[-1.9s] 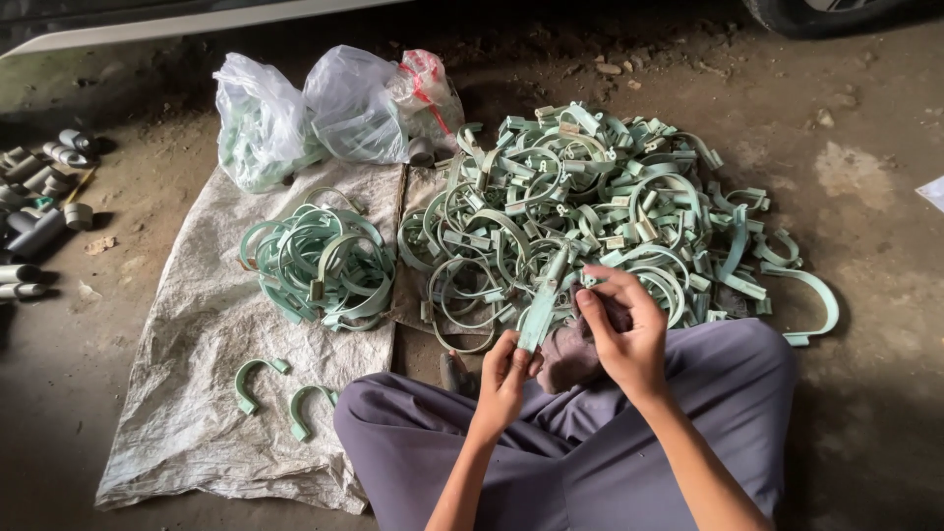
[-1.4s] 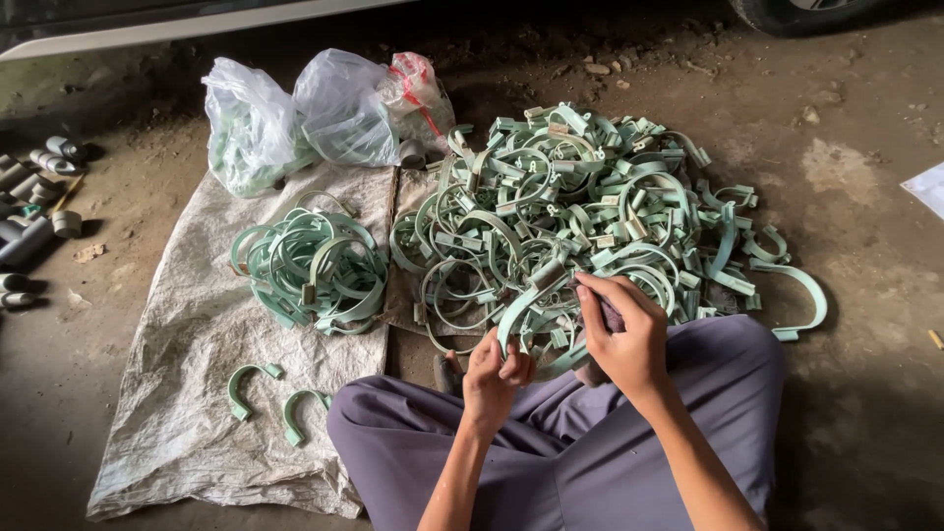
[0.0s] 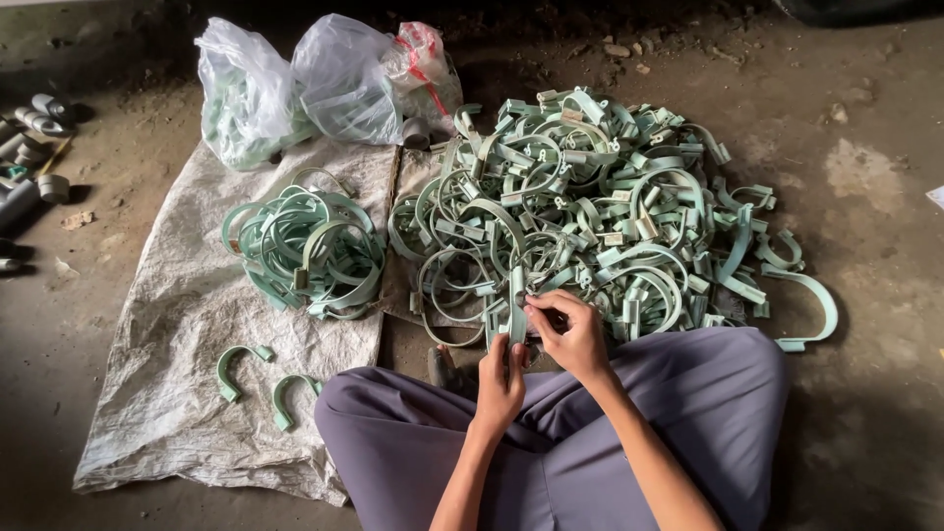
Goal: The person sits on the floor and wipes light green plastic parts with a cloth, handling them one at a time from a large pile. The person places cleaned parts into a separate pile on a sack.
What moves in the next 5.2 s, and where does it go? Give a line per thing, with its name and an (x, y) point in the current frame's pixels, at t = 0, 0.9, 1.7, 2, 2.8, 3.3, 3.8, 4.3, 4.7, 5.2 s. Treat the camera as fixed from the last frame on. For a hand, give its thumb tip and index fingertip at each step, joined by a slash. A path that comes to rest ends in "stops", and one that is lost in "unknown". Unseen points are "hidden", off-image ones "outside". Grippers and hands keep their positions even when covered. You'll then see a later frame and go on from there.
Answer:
light green curved plastic clamp: (518, 314) (520, 318) (526, 322) (521, 319) (503, 321) (500, 321) (509, 326) (500, 328) (498, 331) (508, 331)
left hand: (515, 346)/(522, 351) (512, 351)/(519, 353) (519, 359)/(523, 369) (516, 357)/(516, 363) (490, 344)/(493, 354) (484, 339)/(493, 352) (488, 343)/(500, 356) (485, 344)/(497, 356) (484, 344)/(496, 359) (494, 351)/(503, 366)
right hand: (528, 307)/(525, 303) (550, 300)/(553, 299) (541, 312)/(543, 308) (544, 313)/(548, 304) (553, 301)/(545, 299) (535, 309)/(525, 311) (551, 303)/(538, 305) (551, 303)/(547, 304) (526, 313)/(523, 318) (565, 285)/(563, 288)

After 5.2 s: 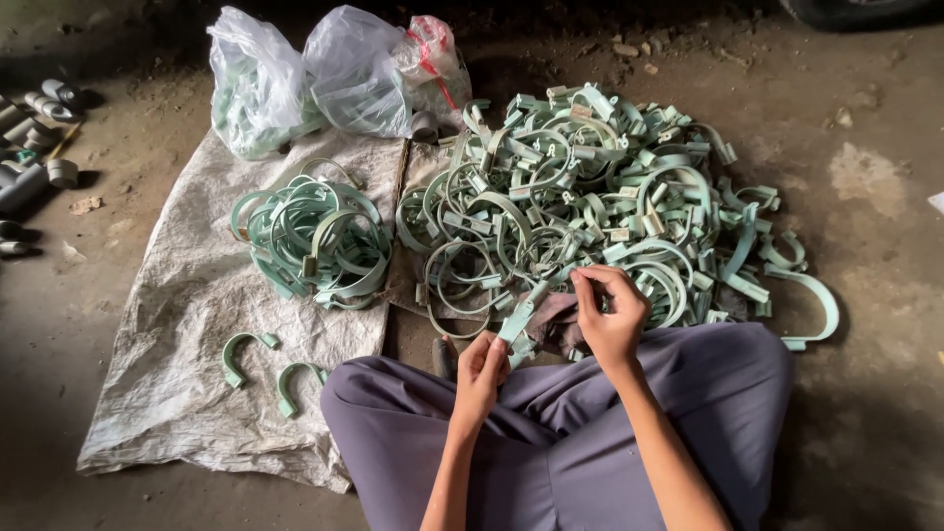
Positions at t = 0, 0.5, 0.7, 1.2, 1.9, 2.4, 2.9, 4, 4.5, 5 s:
light green curved plastic clamp: (516, 322) (517, 343) (517, 342) (522, 348) (513, 324) (505, 319) (518, 321) stops
left hand: (502, 340)/(510, 355) (528, 357)/(522, 356) (527, 357)/(522, 356) (531, 359)/(526, 361) (506, 347)/(510, 356) (493, 342)/(505, 351) (503, 346)/(514, 355) (504, 349)/(516, 351) (506, 352)/(518, 352) (514, 352)/(515, 352)
right hand: (575, 275)/(574, 278) (551, 285)/(543, 288) (539, 301)/(533, 306) (543, 313)/(539, 319) (517, 308)/(523, 326) (529, 315)/(543, 334) (535, 304)/(544, 326) (527, 332)/(516, 332) (535, 320)/(521, 317) (536, 339)/(521, 342)

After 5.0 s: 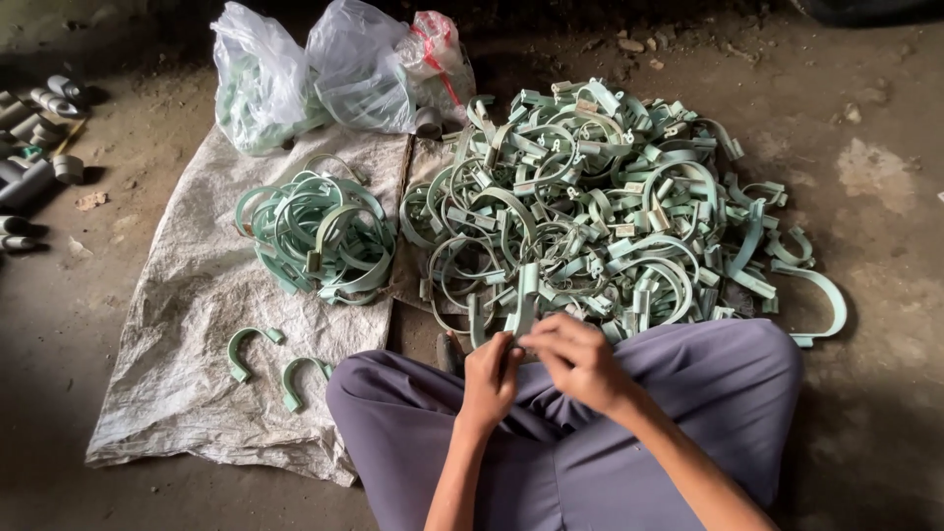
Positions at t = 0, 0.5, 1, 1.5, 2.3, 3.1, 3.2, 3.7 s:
light green curved plastic clamp: (525, 314) (525, 345) (539, 346) (544, 350) (542, 351) (560, 318) (561, 314) (539, 292)
left hand: (518, 346)/(519, 347) (526, 355)/(532, 346) (539, 360)/(543, 349) (541, 367)/(544, 356) (549, 373)/(555, 374) (535, 356)/(549, 355) (546, 359)/(561, 363) (524, 345)/(525, 358)
right hand: (540, 333)/(526, 336) (549, 332)/(533, 330) (570, 314)/(556, 312) (596, 301)/(576, 297) (550, 310)/(556, 288) (602, 271)/(595, 262) (602, 266)/(597, 258) (588, 287)/(593, 280)

